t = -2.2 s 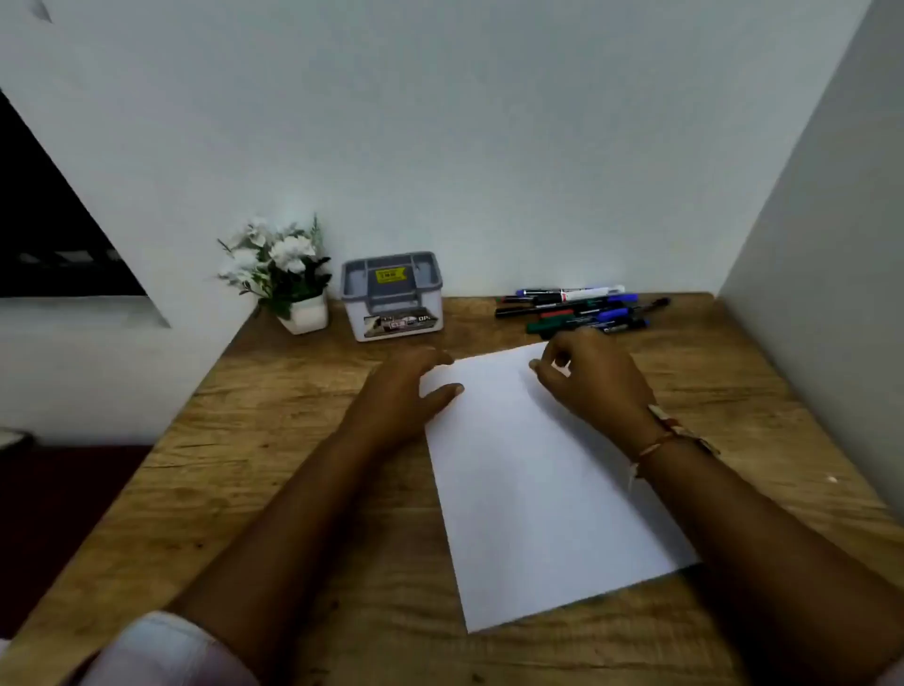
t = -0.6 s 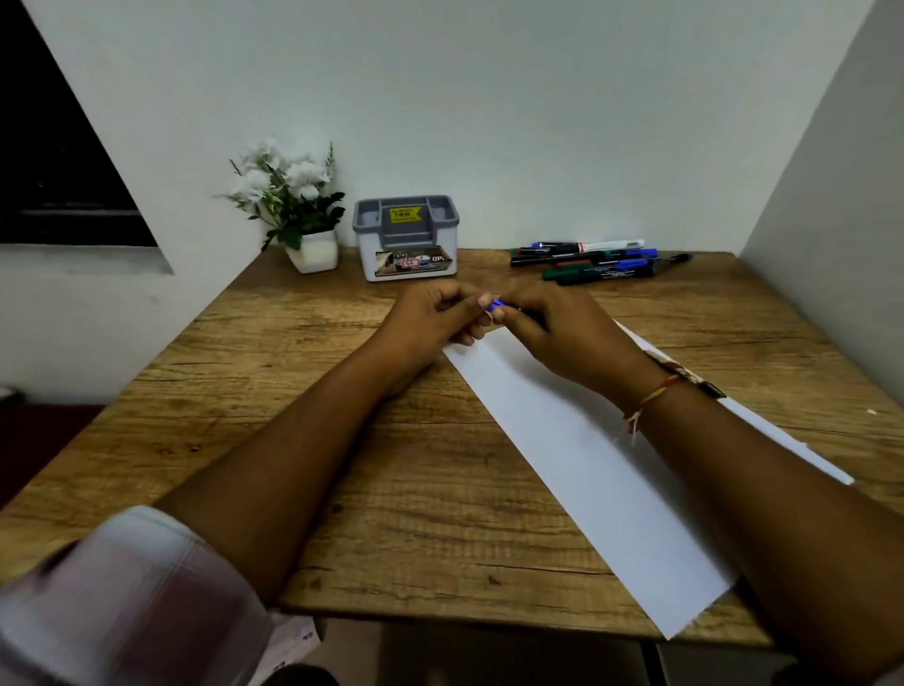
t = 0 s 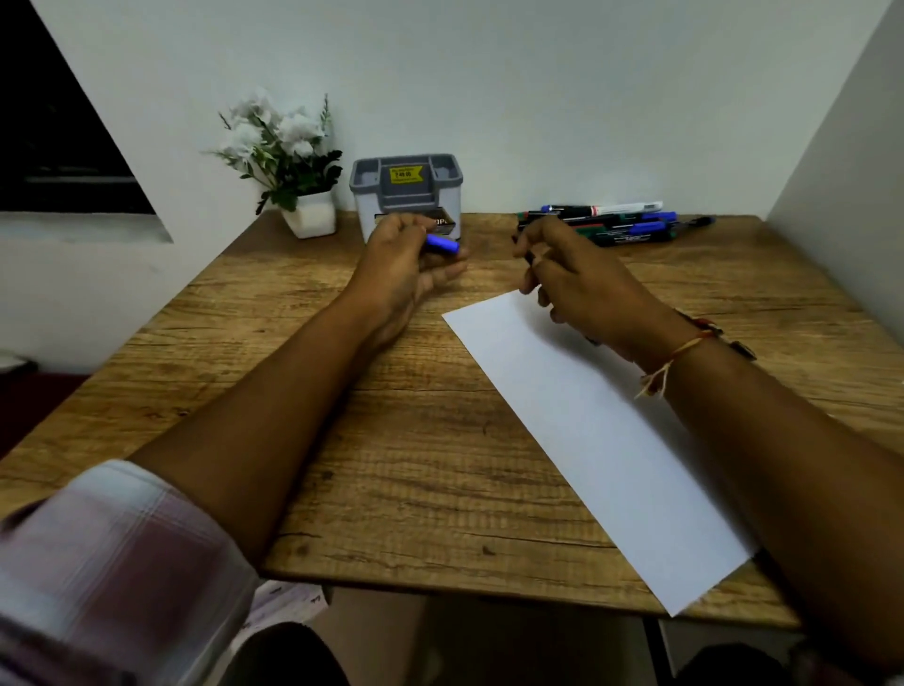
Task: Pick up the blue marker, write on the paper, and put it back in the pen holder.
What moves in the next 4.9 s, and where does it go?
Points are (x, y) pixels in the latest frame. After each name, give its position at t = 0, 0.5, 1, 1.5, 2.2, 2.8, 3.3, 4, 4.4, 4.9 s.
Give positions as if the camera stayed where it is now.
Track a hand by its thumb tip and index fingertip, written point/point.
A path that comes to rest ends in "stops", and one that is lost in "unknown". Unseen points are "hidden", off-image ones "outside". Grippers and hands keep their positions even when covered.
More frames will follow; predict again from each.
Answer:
blue marker: (544, 269) (542, 317) (504, 233) (479, 271) (478, 278) (477, 279) (477, 280) (480, 279) stops
blue marker cap: (442, 245) (426, 287) (421, 291) (408, 290) stops
left hand: (422, 228)/(436, 226) (457, 308)/(467, 301) (446, 307)/(463, 299) (429, 310)/(444, 296) (418, 313)/(438, 303) stops
right hand: (547, 259)/(517, 255) (500, 326)/(510, 299) (467, 258)/(462, 282) (441, 291)/(443, 299) (447, 305)/(443, 305) (447, 308)/(444, 307) (444, 308)/(444, 308) (445, 305)/(446, 308) (446, 302)/(449, 305) (449, 299)/(451, 303)

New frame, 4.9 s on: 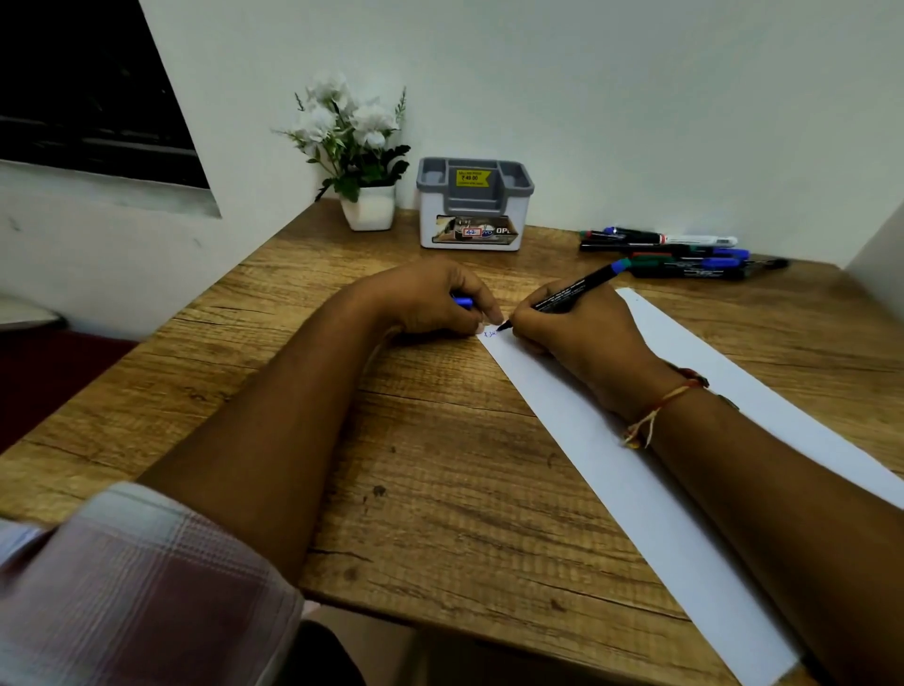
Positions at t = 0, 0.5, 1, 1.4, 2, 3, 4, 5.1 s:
blue marker: (565, 294) (566, 293) (569, 294) (569, 294) (571, 292) (577, 292) (589, 284) (529, 282)
blue marker cap: (463, 301) (463, 301) (463, 301) (463, 301) (462, 301) (462, 300) (469, 294) (468, 257)
left hand: (481, 325)/(503, 313) (479, 324)/(503, 314) (480, 324)/(504, 314) (481, 326)/(505, 315) (479, 323)/(504, 314) (479, 325)/(504, 314) (488, 312)/(505, 300) (463, 227)/(478, 247)
right hand: (514, 314)/(515, 318) (519, 315)/(519, 322) (524, 315)/(522, 324) (525, 313)/(523, 321) (525, 312)/(523, 320) (531, 309)/(527, 314) (544, 294)/(540, 300) (524, 277)/(510, 248)

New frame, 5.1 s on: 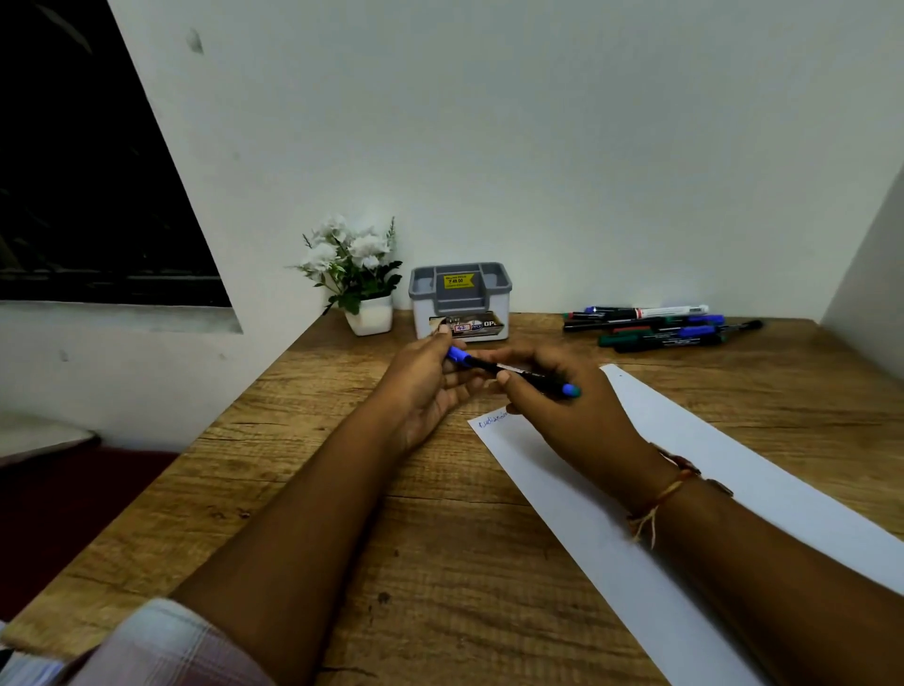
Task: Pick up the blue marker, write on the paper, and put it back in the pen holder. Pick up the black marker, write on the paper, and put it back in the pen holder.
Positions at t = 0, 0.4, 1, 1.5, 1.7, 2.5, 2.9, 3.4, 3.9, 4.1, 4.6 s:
blue marker: (514, 373) (522, 366) (471, 316) (431, 294) (446, 294) (456, 305) stops
blue marker cap: (458, 355) (481, 348) (433, 306) (414, 290) (429, 287) (443, 301) stops
black marker: hidden hidden hidden hidden hidden (672, 346) (651, 348) (620, 338) (560, 345) (557, 362) (549, 360)
black marker cap: hidden hidden hidden hidden hidden hidden (634, 351) (601, 338) (544, 333) (532, 349) (521, 352)
left hand: (449, 330)/(465, 346) (464, 325)/(489, 340) (410, 291)/(413, 285) (402, 279)/(392, 289) (417, 285)/(420, 288) (513, 407)/(518, 390) (509, 405)/(519, 392) (509, 406)/(519, 392) (515, 380)/(518, 373) (518, 349)/(528, 353) (516, 348)/(522, 350)
right hand: (505, 374)/(488, 350) (510, 370)/(509, 356) (536, 344)/(546, 328) (521, 379)/(530, 366) (519, 382)/(529, 371) (620, 351)/(622, 349) (643, 360)/(639, 344) (621, 341)/(608, 336) (549, 352)/(544, 337) (536, 359)/(531, 356) (530, 358)/(515, 339)

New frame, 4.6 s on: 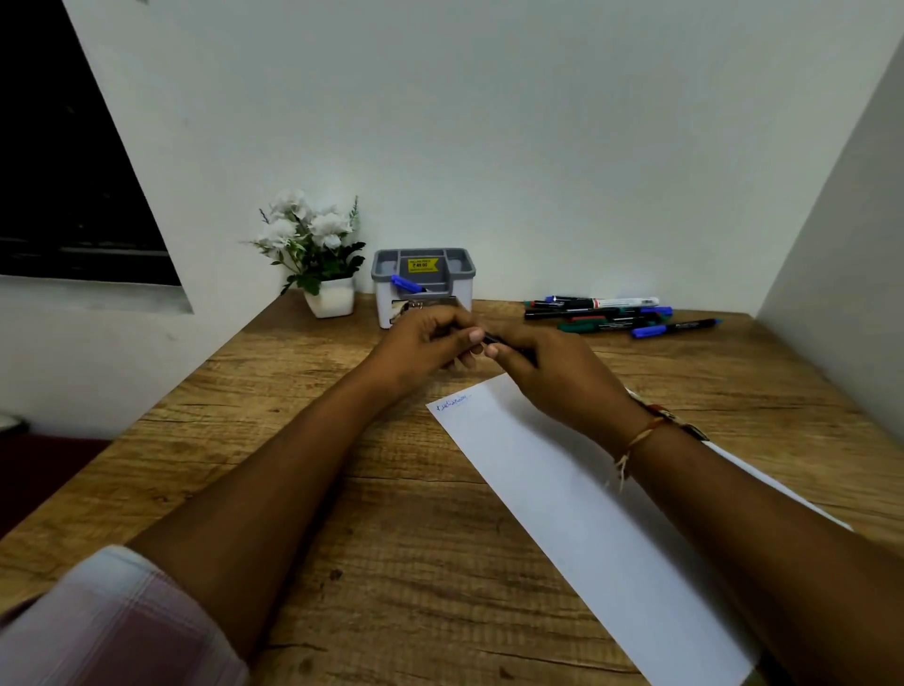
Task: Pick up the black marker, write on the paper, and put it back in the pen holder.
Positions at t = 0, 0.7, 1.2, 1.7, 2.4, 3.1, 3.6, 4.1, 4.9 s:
black marker: (506, 344) (503, 287) (532, 358) (524, 364) (525, 363) (528, 361) stops
black marker cap: (480, 337) (422, 350) (436, 367) stops
left hand: (475, 332)/(481, 334) (428, 322)/(448, 323) (460, 388)/(474, 379) stops
right hand: (488, 342)/(474, 323) (514, 337)/(504, 344) (496, 379)/(490, 381) (485, 382)/(487, 390) (487, 384)/(489, 392) (496, 382)/(493, 394) (498, 379)/(495, 391) (498, 377)/(498, 384) (505, 379)/(506, 398)

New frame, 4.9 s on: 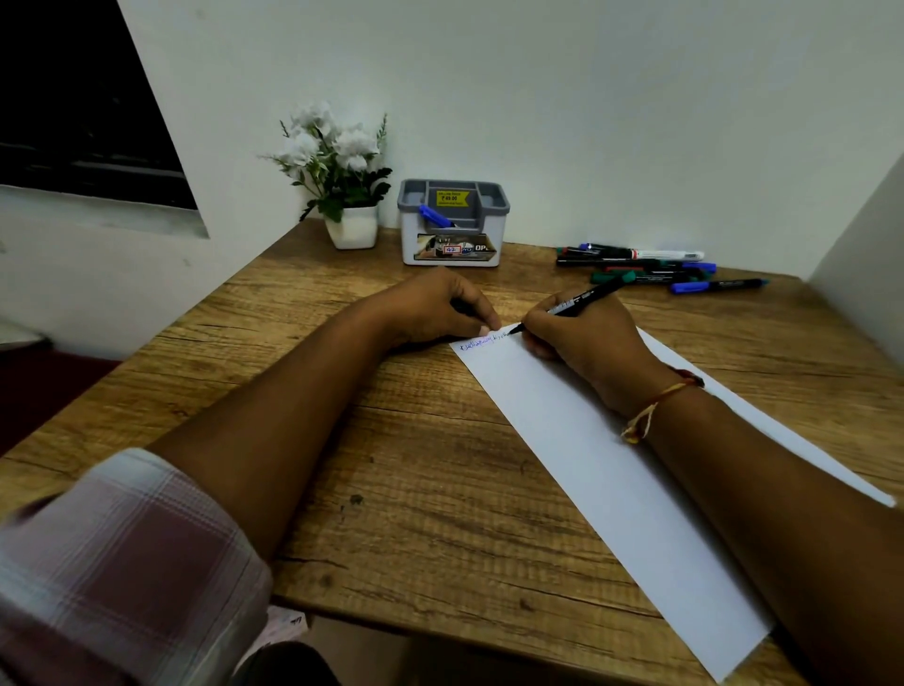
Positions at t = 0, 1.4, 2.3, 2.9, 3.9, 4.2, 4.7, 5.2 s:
black marker: (572, 303) (579, 301) (581, 301) (585, 300) (554, 286) (537, 292) (528, 293) (543, 283)
black marker cap: (463, 306) (463, 306) (463, 306) (464, 308) (455, 262) (461, 267) (485, 271) (504, 262)
left hand: (485, 328)/(501, 321) (485, 329)/(503, 322) (485, 329)/(501, 322) (485, 328)/(502, 321) (449, 234)/(466, 242) (456, 240)/(471, 248) (480, 239)/(487, 260) (496, 246)/(502, 253)
right hand: (536, 323)/(535, 343) (542, 321)/(538, 343) (544, 317)/(538, 331) (542, 312)/(542, 319) (533, 276)/(521, 265) (528, 281)/(508, 261) (516, 296)/(521, 281) (526, 282)/(531, 272)

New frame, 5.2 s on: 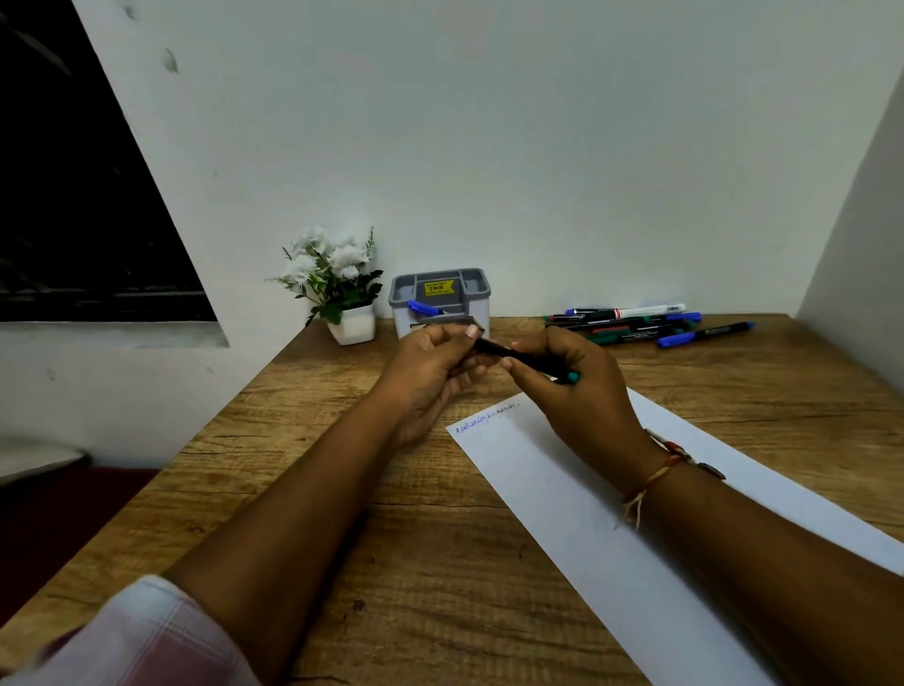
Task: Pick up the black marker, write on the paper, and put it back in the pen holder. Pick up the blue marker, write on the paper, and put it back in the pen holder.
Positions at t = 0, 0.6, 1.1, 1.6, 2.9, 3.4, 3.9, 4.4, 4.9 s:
black marker: (525, 359) (370, 273) (395, 292) (405, 304) stops
black marker cap: (486, 345) (341, 260) (389, 290) (395, 296) stops
blue marker: (706, 334) (706, 334) (706, 334) (714, 332) (537, 349) (534, 355) (534, 328) (576, 356) (570, 367)
blue marker cap: (677, 339) (677, 339) (677, 339) hidden (514, 340) (517, 347) (466, 374) (480, 392) hidden
left hand: (475, 333)/(483, 337) (352, 264)/(335, 248) (395, 295)/(391, 276) (493, 384)/(490, 373) (504, 342)/(517, 348) (498, 338)/(515, 357) (458, 342)/(478, 339) (506, 408)/(508, 395) (510, 416)/(513, 394)
right hand: (506, 364)/(508, 355) (501, 383)/(514, 357) (499, 391)/(511, 367) (632, 345)/(633, 336) (528, 349)/(535, 367) (524, 356)/(518, 379) (562, 368)/(544, 366) (538, 382)/(534, 387) (533, 393)/(531, 400)

